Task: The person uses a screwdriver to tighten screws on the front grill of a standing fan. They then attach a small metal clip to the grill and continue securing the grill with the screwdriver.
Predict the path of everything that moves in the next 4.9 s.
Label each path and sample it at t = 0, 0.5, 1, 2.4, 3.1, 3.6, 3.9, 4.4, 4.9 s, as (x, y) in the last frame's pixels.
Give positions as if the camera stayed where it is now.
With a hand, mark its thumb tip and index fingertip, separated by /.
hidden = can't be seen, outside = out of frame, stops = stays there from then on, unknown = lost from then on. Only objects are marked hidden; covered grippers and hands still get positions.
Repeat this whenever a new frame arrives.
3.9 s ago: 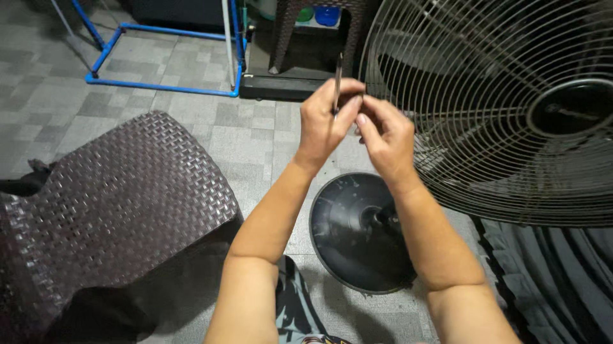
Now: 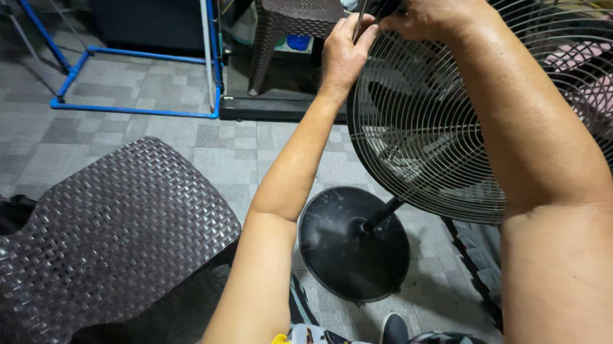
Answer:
red-handled screwdriver: (358, 25) (332, 153) (351, 137) (385, 133) (382, 128) (384, 129) (382, 127) (376, 130) (385, 139)
black standing fan with wire grill: hidden hidden hidden (514, 127) (502, 125) (503, 126) (511, 120) (517, 115) (525, 113)
left hand: (371, 26)/(367, 20) (318, 121)/(319, 113) (362, 145)/(352, 123) (389, 158)/(371, 138) (389, 155)/(369, 135) (389, 156)/(370, 135) (392, 158)/(370, 138) (379, 140)/(365, 151) (377, 141)/(389, 154)

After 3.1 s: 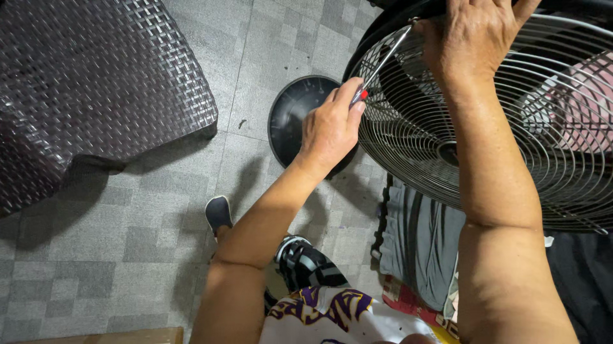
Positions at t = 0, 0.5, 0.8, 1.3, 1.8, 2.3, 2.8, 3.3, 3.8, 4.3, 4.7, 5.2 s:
red-handled screwdriver: (372, 78) (373, 80) (374, 75) (372, 72) (373, 85) (378, 82) (373, 75) (373, 62) (375, 71) (371, 55) (367, 65) (371, 68)
black standing fan with wire grill: (469, 124) (469, 125) (479, 123) (489, 121) (497, 123) (500, 120) (504, 121) (517, 120) (516, 120) (513, 117) (511, 121) (509, 125)
left hand: (362, 106)/(358, 78) (363, 106)/(359, 78) (365, 108)/(359, 81) (367, 85)/(353, 87) (365, 84)/(370, 100) (366, 77)/(375, 96) (367, 65)/(372, 79) (372, 74)/(360, 73) (378, 61)/(372, 75) (375, 63)/(363, 61) (375, 72)/(377, 59) (374, 78)/(377, 64)
right hand: (432, 38)/outside (433, 37)/outside (430, 37)/(448, 16) (432, 30)/(449, 3) (426, 26)/(449, 2) (431, 29)/outside (429, 20)/outside (429, 9)/outside (431, 12)/outside (421, 18)/(442, 2) (418, 19)/(438, 7) (418, 19)/(440, 3)

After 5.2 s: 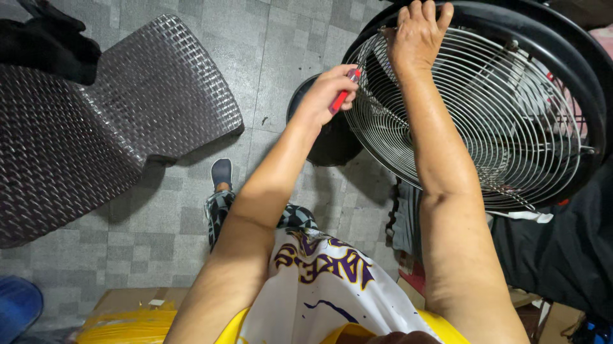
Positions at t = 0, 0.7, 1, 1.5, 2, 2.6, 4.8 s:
red-handled screwdriver: (353, 76) (352, 67) (360, 60) (361, 62) (356, 72) (354, 68) (333, 64)
left hand: (355, 85)/(359, 72) (353, 85)/(359, 62) (350, 84)/(350, 57) (358, 86)/(359, 59) (358, 77)/(354, 52) (358, 79)/(361, 56) (335, 70)/(342, 62)

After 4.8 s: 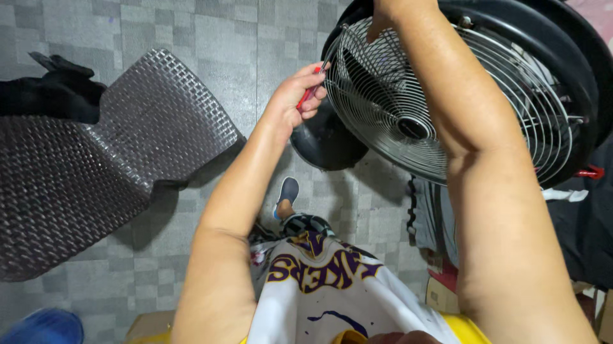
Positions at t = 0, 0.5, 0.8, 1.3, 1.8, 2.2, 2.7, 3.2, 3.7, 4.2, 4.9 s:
red-handled screwdriver: (319, 70) (319, 67) (318, 69) (325, 75) (325, 78) (322, 75) (325, 71) (318, 80) (326, 114) (335, 116) (328, 114)
black standing fan with wire grill: hidden (444, 97) (441, 99) (443, 101) (461, 104) (450, 103) (438, 109) (438, 164) stops
left hand: (321, 76)/(328, 66) (325, 80)/(326, 62) (320, 80)/(320, 63) (319, 77)/(325, 62) (326, 80)/(331, 60) (325, 76)/(330, 58) (328, 80)/(329, 58) (320, 70)/(324, 76) (329, 106)/(329, 110) (374, 35)/(382, 36) (375, 50)/(383, 44)

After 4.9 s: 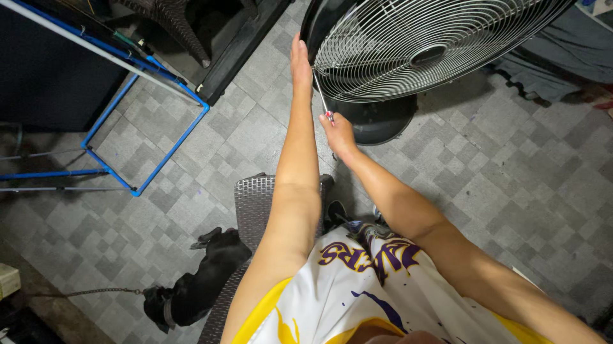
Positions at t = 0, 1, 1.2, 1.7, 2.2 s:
red-handled screwdriver: (327, 110) (332, 110) (336, 108) (345, 110) (363, 124)
black standing fan with wire grill: (421, 46) (443, 45) stops
left hand: (300, 42)/(301, 31) (294, 46)/(285, 35) (293, 78)/(281, 73) (355, 107)/(364, 111) (379, 113)/(385, 114)
right hand: (321, 116)/(328, 126) (327, 119)/(332, 124) (331, 118)/(336, 121) (344, 127)/(343, 122) (364, 142)/(369, 125)

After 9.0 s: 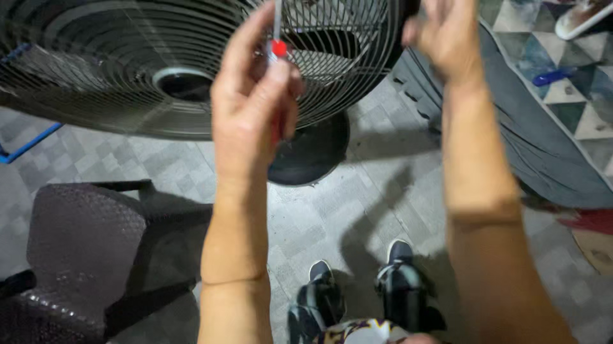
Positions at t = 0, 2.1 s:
red-handled screwdriver: (279, 53) (277, 170)
left hand: (283, 62)/(267, 10) (284, 187)/(271, 168)

